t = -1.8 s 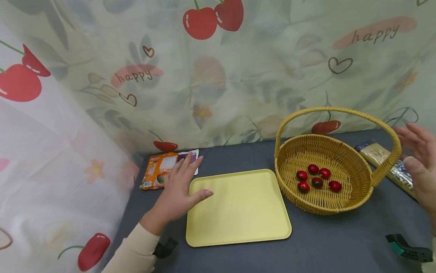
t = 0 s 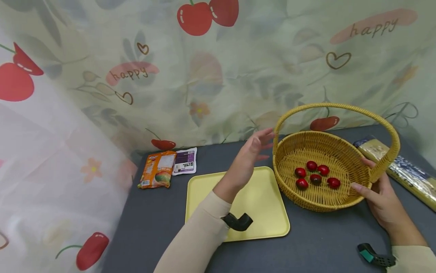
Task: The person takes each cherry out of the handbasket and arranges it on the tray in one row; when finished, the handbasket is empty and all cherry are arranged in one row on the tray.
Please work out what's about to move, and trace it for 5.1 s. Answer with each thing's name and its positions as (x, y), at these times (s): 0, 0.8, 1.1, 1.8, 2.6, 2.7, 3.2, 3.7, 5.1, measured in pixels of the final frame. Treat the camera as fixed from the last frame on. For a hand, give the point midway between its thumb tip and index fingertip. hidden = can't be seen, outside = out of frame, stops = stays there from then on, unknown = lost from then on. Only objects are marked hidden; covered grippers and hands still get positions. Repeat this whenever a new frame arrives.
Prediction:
red cherry: (300, 173) (300, 173) (300, 173) (303, 164) (305, 154) (297, 153) (265, 170) (270, 199) (276, 204)
left hand: (264, 134) (300, 136) (307, 146) (301, 164) (306, 153) (301, 153) (268, 169) (270, 197) (264, 170)

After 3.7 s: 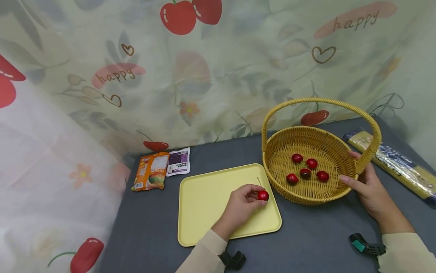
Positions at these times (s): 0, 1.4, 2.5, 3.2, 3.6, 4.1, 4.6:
red cherry: (292, 179) (292, 179) (292, 179) (295, 174) (296, 158) (274, 158) (256, 179)
left hand: (263, 194) (256, 166) (303, 158) (296, 171) (297, 157) (275, 157) (257, 178)

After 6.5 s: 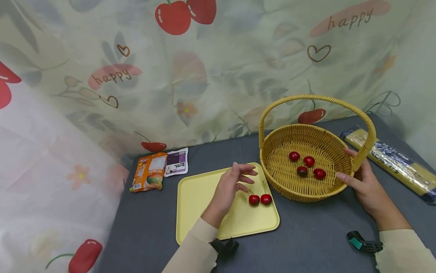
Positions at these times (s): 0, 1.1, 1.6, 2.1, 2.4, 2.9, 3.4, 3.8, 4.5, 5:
red cherry: (294, 156) (294, 156) (294, 156) (295, 157) (294, 153) (290, 142) (293, 139) (286, 142) (264, 157) (247, 175)
left hand: (246, 164) (295, 129) (297, 142) (293, 156) (292, 153) (294, 142) (296, 137) (291, 141) (267, 156) (250, 173)

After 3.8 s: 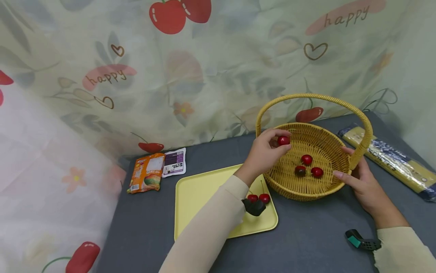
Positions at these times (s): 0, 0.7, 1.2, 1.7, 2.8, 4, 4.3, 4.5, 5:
red cherry: (283, 141) (262, 157) (245, 175) (239, 191) (240, 200) stops
left hand: (288, 140) (265, 155) (248, 173) (242, 189) (243, 198) (237, 186) (229, 176) (231, 169) (256, 150)

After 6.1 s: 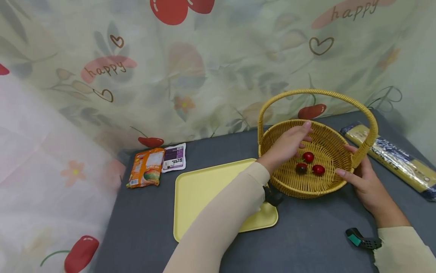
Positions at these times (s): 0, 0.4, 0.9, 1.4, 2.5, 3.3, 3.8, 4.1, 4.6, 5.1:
red cherry: (308, 157) (308, 157) (308, 157) (308, 156) (298, 140) (295, 136) (274, 148) (261, 154) (242, 173) (228, 186)
left hand: (307, 127) (313, 136) (309, 152) (306, 155) (301, 141) (300, 134) (279, 146) (266, 152) (247, 171) (232, 183)

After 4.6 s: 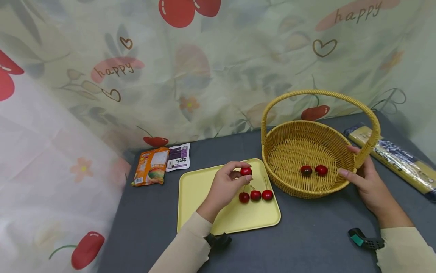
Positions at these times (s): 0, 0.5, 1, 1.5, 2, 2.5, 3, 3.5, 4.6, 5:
red cherry: (246, 172) (232, 185) (230, 196) (233, 198) stops
left hand: (250, 171) (235, 182) (234, 193) (236, 196) (236, 195) (226, 181) (228, 165) (257, 150) (303, 136) (309, 156)

